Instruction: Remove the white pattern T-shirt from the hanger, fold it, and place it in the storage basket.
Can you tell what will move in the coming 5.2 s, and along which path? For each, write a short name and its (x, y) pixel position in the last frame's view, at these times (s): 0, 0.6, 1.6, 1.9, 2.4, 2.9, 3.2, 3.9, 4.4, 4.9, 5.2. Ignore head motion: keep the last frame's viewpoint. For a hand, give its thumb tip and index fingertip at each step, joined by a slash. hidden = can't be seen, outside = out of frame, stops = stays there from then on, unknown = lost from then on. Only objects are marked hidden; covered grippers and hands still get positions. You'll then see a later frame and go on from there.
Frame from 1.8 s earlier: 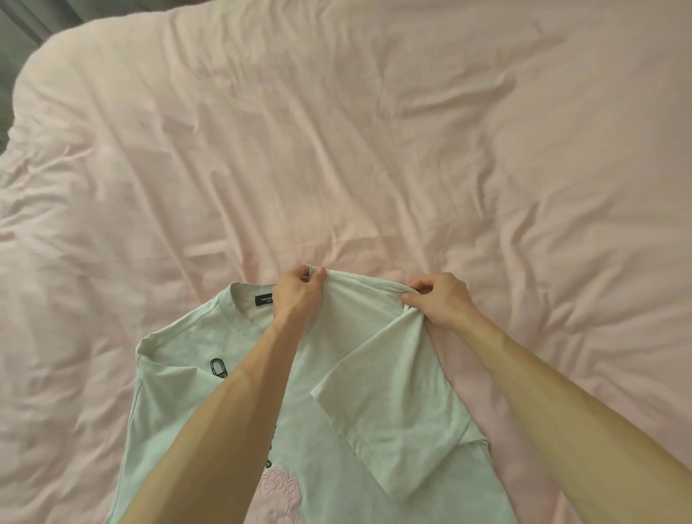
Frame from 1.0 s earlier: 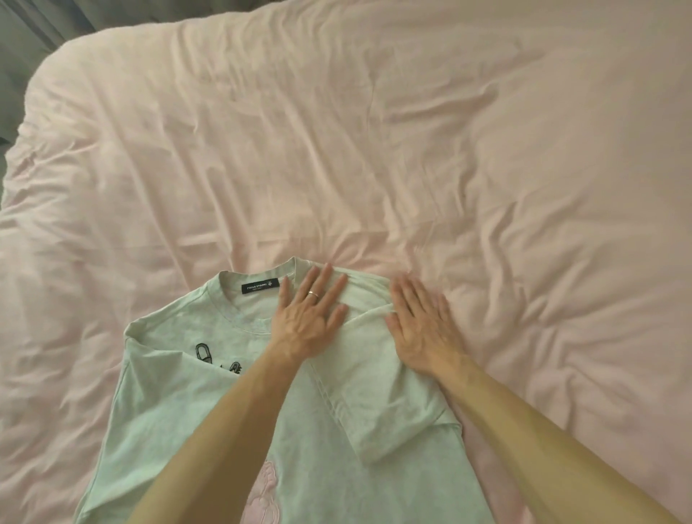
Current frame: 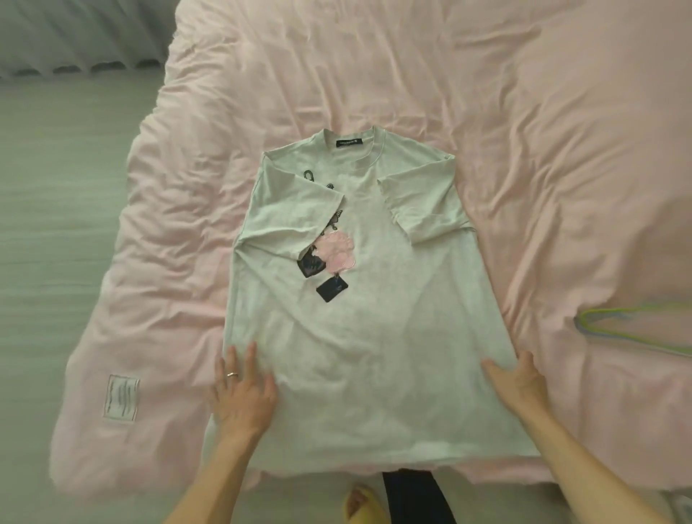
white T-shirt with pink and black pattern: (362, 303) (365, 294) (377, 285) (370, 263) (366, 243) (361, 229) (358, 222) (356, 201) (359, 201) (359, 201) (352, 206)
left hand: (269, 369)/(249, 342) (209, 463)/(216, 470) (203, 345)/(207, 348) (200, 239)/(206, 247) (219, 176)/(225, 197) (233, 159)/(235, 177) (238, 153)/(237, 165) (274, 157)/(251, 141) (272, 216)/(260, 200) (249, 281)/(242, 280) (239, 281)/(239, 284)
right hand: (483, 363)/(508, 363) (554, 432)/(549, 435) (580, 289)/(575, 297) (547, 195)/(541, 212) (494, 140)/(495, 155) (466, 129)/(468, 141) (460, 134)/(464, 145) (428, 135)/(446, 128) (435, 179)/(451, 166) (284, 241)/(297, 232) (299, 285)/(304, 266)

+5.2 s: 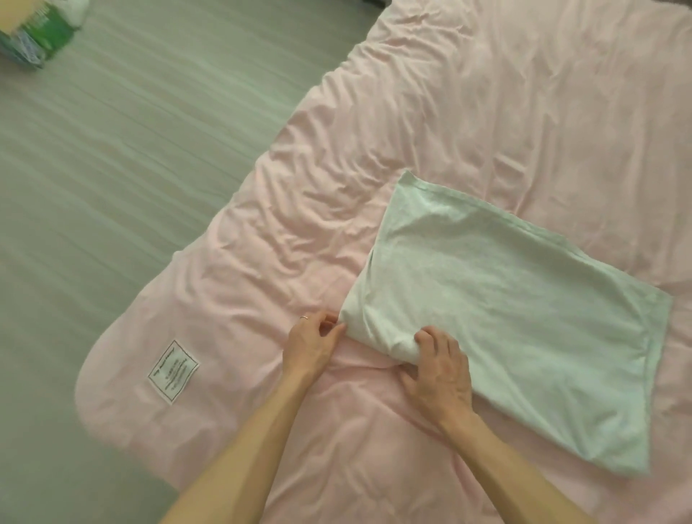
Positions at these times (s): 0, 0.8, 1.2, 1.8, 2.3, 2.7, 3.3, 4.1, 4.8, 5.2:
white T-shirt with pink and black pattern: (508, 319) (498, 318) (498, 318) (507, 323) (496, 318) (496, 318) (473, 307) (425, 295) (422, 296) (422, 305)
left hand: (345, 324)/(341, 324) (401, 331)/(399, 299) (445, 348)/(437, 310) (576, 459)/(597, 418) (599, 471)/(616, 457) (633, 474)/(630, 472) (546, 406)/(532, 409) (331, 327)/(326, 336) (385, 245)/(379, 240) (415, 188)/(414, 196)
right hand: (403, 369)/(417, 347) (463, 363)/(482, 335) (622, 475)/(644, 473) (631, 483)/(640, 497) (659, 365)/(639, 367) (643, 338)/(638, 340) (620, 282)/(624, 271) (390, 200)/(400, 204) (455, 279)/(457, 276) (510, 247)/(526, 246)

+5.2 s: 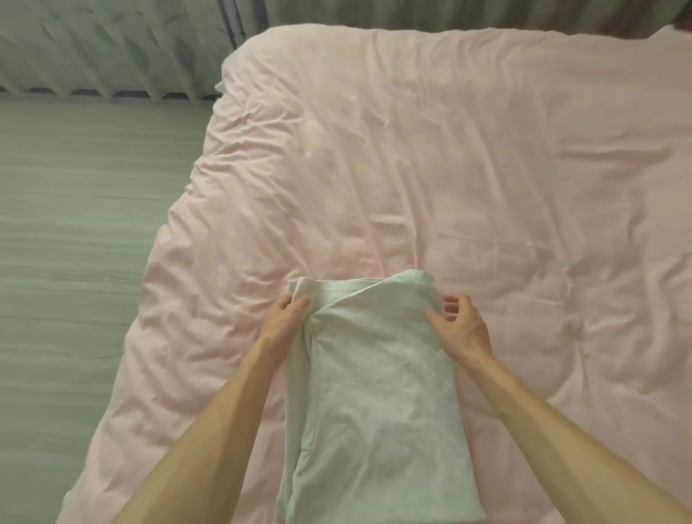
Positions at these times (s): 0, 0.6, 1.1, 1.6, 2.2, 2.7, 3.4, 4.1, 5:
white T-shirt with pink and black pattern: (378, 400) (376, 390) (381, 392) (372, 395) (373, 390) (377, 409) outside outside (394, 460)
left hand: (307, 295)/(311, 302) (317, 287)/(314, 286) (333, 374)/(312, 381) (302, 404)/(286, 391) (312, 447)/(286, 446) (316, 488)/(314, 492) outside outside (302, 400)/(311, 422)
right hand: (428, 310)/(442, 298) (429, 289)/(431, 290) (329, 316)/(321, 302) (343, 326)/(344, 299) (452, 468)/(457, 479) (460, 496)/(465, 513) outside outside (485, 391)/(477, 404)

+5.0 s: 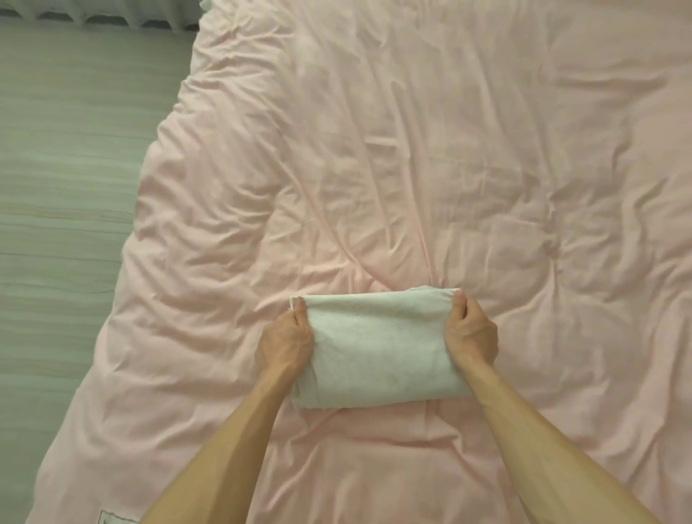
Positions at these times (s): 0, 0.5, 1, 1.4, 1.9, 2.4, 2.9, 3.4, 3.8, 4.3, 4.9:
white T-shirt with pink and black pattern: (378, 349) (383, 346) (381, 349) (385, 346) (385, 424) outside outside outside outside outside outside
left hand: (295, 295)/(303, 321) (383, 357)/(373, 315) (321, 339)/(287, 328) (337, 327)/(336, 338) (298, 475)/(321, 453) outside unknown
right hand: (463, 292)/(456, 308) (397, 335)/(398, 305) (440, 326)/(464, 310) (436, 307)/(433, 323) (436, 353)/(425, 356) outside unknown

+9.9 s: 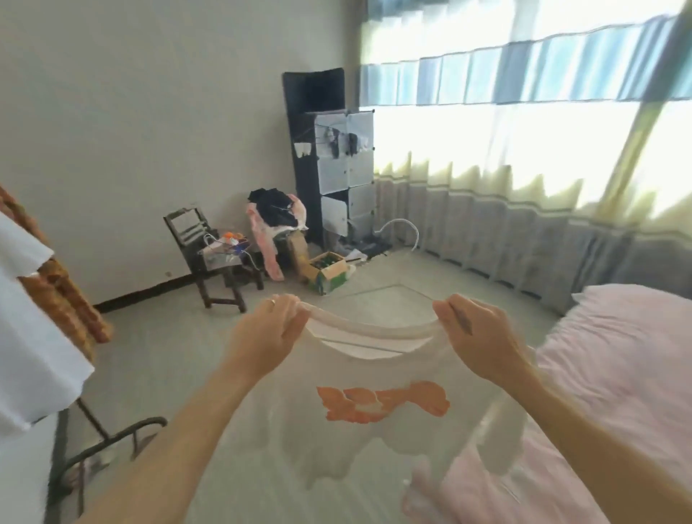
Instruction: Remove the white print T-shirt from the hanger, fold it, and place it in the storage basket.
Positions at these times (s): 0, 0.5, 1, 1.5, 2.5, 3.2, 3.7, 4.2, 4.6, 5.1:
white T-shirt with orange print: (378, 411) outside outside outside outside outside outside stops
silver wire hanger: (391, 305) outside outside outside outside outside outside outside outside outside
left hand: (305, 306)/(297, 307) outside/(672, 399) outside outside outside outside outside outside outside outside
right hand: (437, 301)/(456, 327) outside outside outside outside outside outside outside outside outside

